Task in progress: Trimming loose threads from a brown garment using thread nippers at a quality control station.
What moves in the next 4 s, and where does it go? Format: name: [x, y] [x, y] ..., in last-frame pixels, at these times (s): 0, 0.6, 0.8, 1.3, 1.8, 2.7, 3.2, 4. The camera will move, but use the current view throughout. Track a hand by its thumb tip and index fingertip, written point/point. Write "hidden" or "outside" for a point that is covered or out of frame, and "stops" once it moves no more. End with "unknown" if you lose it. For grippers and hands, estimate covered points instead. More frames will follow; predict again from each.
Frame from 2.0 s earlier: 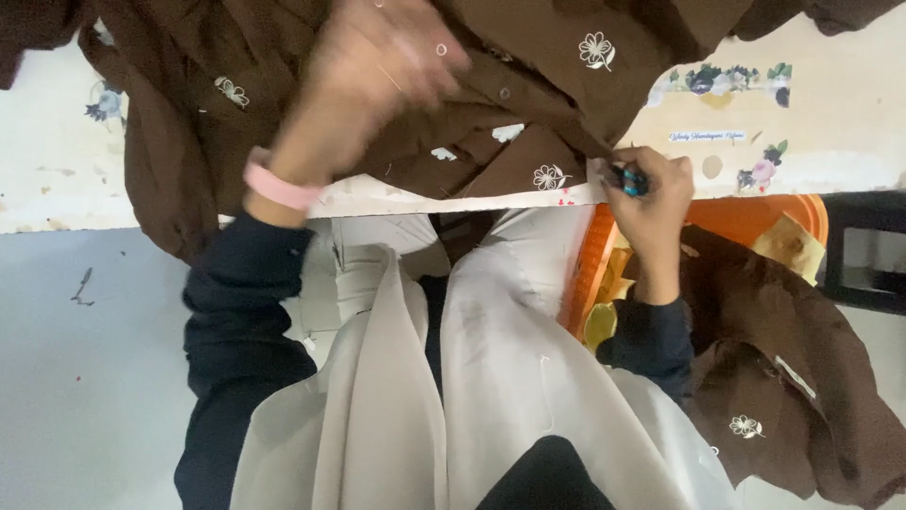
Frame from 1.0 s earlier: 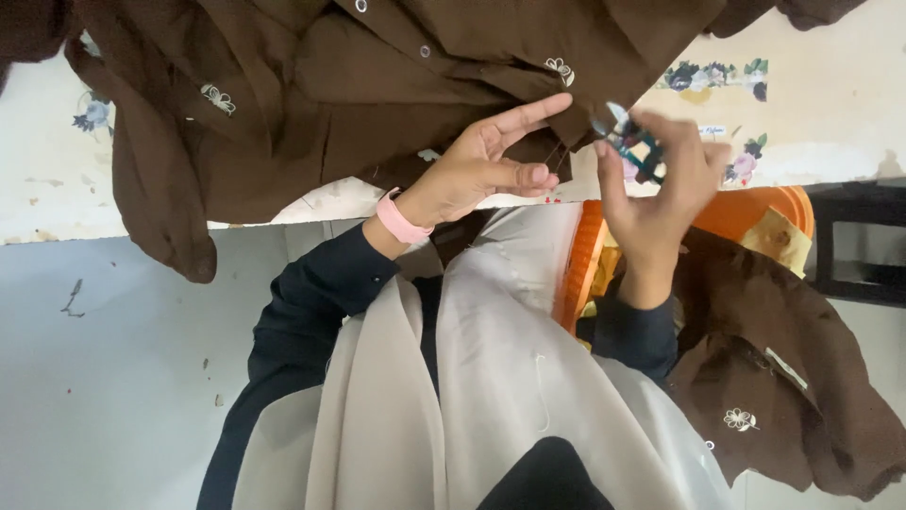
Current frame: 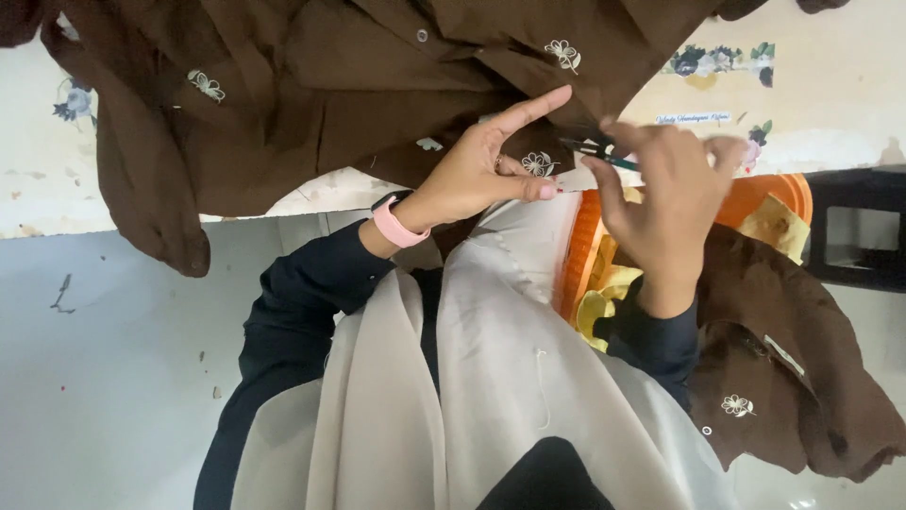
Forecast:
teal-handled thread nippers: [602, 152] [605, 134] [602, 124] [601, 124] [572, 131] [631, 220] [556, 211] [531, 173]
brown embroidered garment: [420, 78] [400, 67] [398, 63] [409, 63] [404, 66] [411, 74] [405, 88] [406, 89]
left hand: [558, 192]/[565, 93] [545, 151]/[547, 110] [530, 112]/[534, 102] [534, 115]/[533, 111] [517, 119]/[530, 109] [507, 191]/[470, 159] [516, 206]/[494, 138] [517, 230]/[511, 165]
right hand: [600, 130]/[613, 137] [551, 126]/[554, 135] [570, 124]/[603, 93] [587, 113]/[602, 118] [558, 130]/[579, 120] [581, 196]/[585, 180] [526, 238]/[537, 193] [505, 177]/[517, 161]

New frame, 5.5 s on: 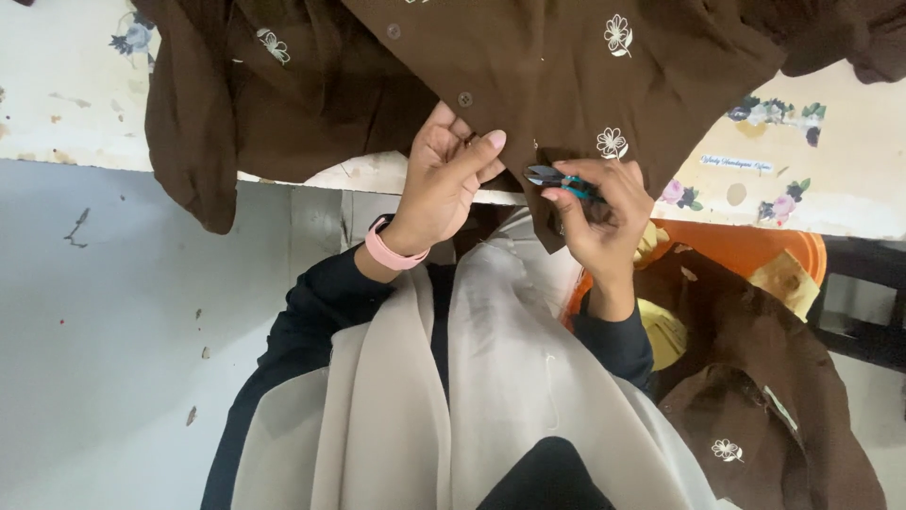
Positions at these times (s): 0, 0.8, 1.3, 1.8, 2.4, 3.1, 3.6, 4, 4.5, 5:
teal-handled thread nippers: [563, 181] [581, 180] [601, 175] [551, 162] [550, 159] [555, 177] [529, 163] [533, 173] [523, 171] [515, 172]
brown embroidered garment: [460, 71] [461, 77] [467, 53] [473, 48] [473, 52] [473, 50] [466, 60] [463, 62] [452, 67] [456, 67]
left hand: [499, 136]/[487, 104] [533, 195]/[536, 141] [471, 102]/[465, 94] [440, 44]/[443, 57] [461, 90]/[465, 110] [445, 66]/[441, 86] [475, 117]/[480, 136] [466, 119]/[477, 130] [438, 117]/[446, 131] [459, 130]/[469, 148]
right hand: [546, 184]/[558, 175] [541, 173]/[571, 148] [570, 169]/[601, 154] [524, 159]/[549, 146] [523, 151]/[545, 142] [551, 170]/[548, 154] [511, 166]/[527, 144] [511, 165]/[529, 144] [499, 167]/[518, 147] [495, 168]/[506, 150]

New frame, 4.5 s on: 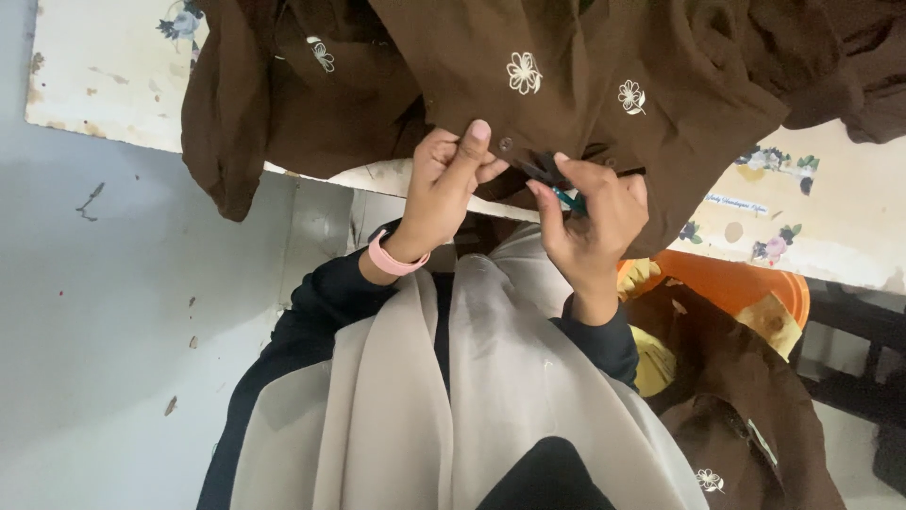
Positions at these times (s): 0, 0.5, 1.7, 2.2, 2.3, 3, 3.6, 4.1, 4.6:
teal-handled thread nippers: [556, 184] [548, 184] [641, 202] outside outside [603, 12] [624, 44] [622, 17] [600, 22]
brown embroidered garment: [495, 82] [498, 83] [513, 87] [559, 103] [560, 102] [520, 104] [521, 108] [521, 84] [515, 85]
left hand: [477, 126]/[481, 141] [493, 142]/[500, 159] [477, 100]/[453, 45] [513, 76]/[498, 34] outside/[474, 19] [565, 23]/[524, 27] [553, 80]/[566, 59] [569, 35]/[583, 27] [563, 33]/[579, 25]
right hand: [533, 178]/[555, 161] [530, 178]/[542, 163] [644, 188]/[643, 174] outside outside [573, 12]/[594, 2] [581, 34]/[581, 28] [613, 20]/[628, 0] [608, 19]/[607, 14]

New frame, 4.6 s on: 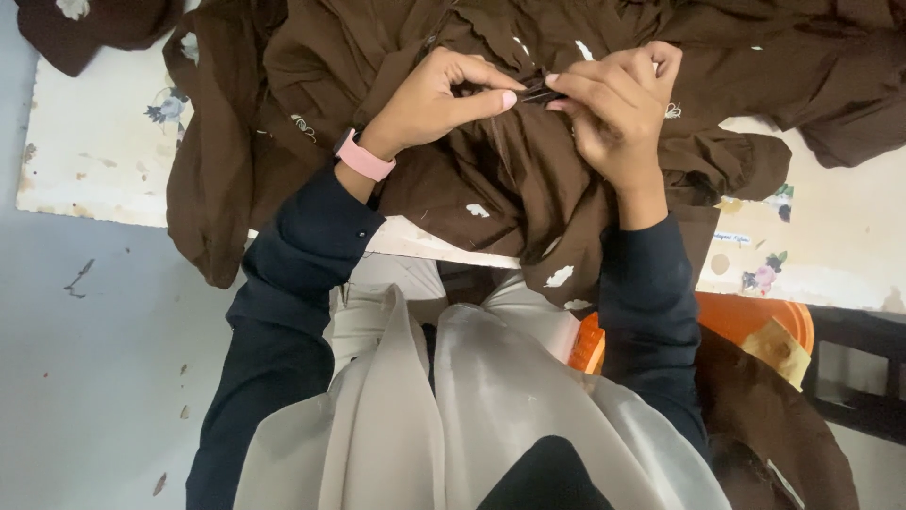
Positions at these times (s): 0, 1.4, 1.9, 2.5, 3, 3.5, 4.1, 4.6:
teal-handled thread nippers: [544, 89] [542, 96] [536, 97] [612, 104] [609, 97] [575, 58] [536, 87] [576, 150]
left hand: [513, 100]/[527, 92] [512, 101]/[526, 95] [512, 103]/[526, 96] [510, 132]/[495, 102] [517, 107]/[469, 95] [522, 104]/[534, 86] [503, 87]/[536, 42] [507, 100]/[498, 7]
right hand: [550, 87]/[549, 82] [587, 80]/[555, 88] [566, 85]/[545, 90] [565, 92]/[569, 93] [554, 76]/[578, 38] [543, 43]/[543, 47] [511, 67]/[561, 104] [548, 98]/[552, 101]

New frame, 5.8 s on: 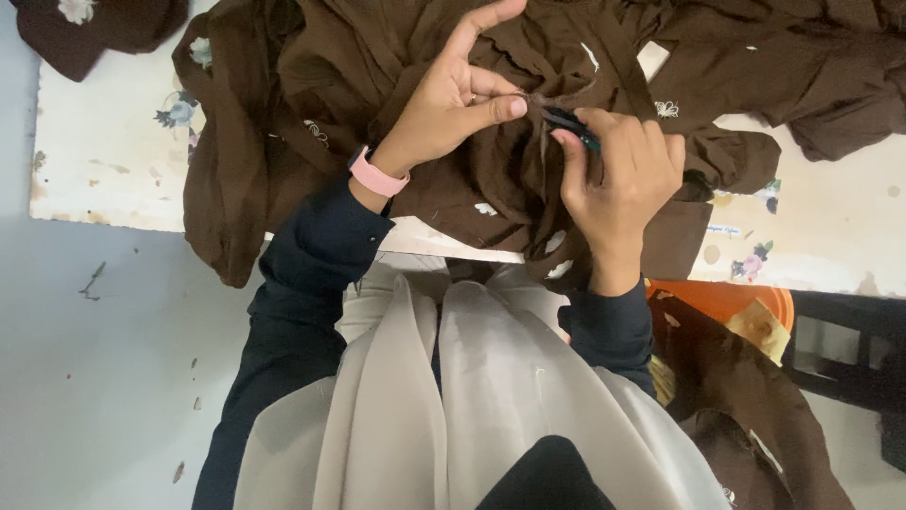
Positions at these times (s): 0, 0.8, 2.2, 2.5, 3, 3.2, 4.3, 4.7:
teal-handled thread nippers: [572, 126] [591, 163] [770, 191] [716, 177] [575, 58] [620, 59] [663, 75] [637, 86]
brown embroidered garment: [481, 156] [486, 159] [511, 124] [492, 135] [507, 133] [507, 125] [520, 125] [523, 130]
left hand: [528, 105]/[520, 9] [535, 123]/[526, 13] unknown
right hand: [567, 123]/[580, 122] [574, 116]/[567, 120] [786, 175]/[778, 155] [661, 163]/[669, 151] [556, 57]/[549, 35] [568, 56]/[564, 57] [630, 48]/[627, 53] [620, 49]/[601, 61]

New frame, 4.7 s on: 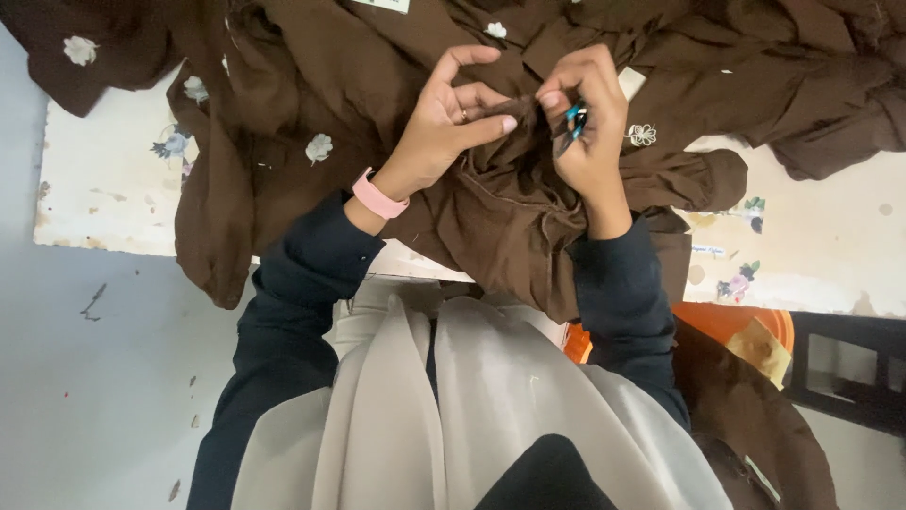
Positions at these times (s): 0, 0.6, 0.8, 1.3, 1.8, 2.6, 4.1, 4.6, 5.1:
teal-handled thread nippers: [573, 123] [584, 116] [633, 103] [565, 121] [676, 87] [524, 101] [714, 84] [784, 130] [874, 87]
brown embroidered garment: [474, 163] [473, 162] [470, 153] [476, 166] [476, 167] [463, 172] [466, 142] [488, 126] [505, 115]
left hand: [511, 125]/[498, 63] [505, 117]/[495, 75] [485, 100]/[472, 57] [506, 126]/[489, 72] [488, 114]/[529, 105] [472, 96]/[503, 65] unknown
right hand: [550, 91]/[541, 98] [588, 63]/[581, 88] [639, 58]/[625, 67] [513, 100]/[521, 112] [650, 48]/[640, 60] [495, 96]/[535, 92] [710, 59]/[732, 41] [778, 152]/[765, 110] [877, 94]/[880, 53]

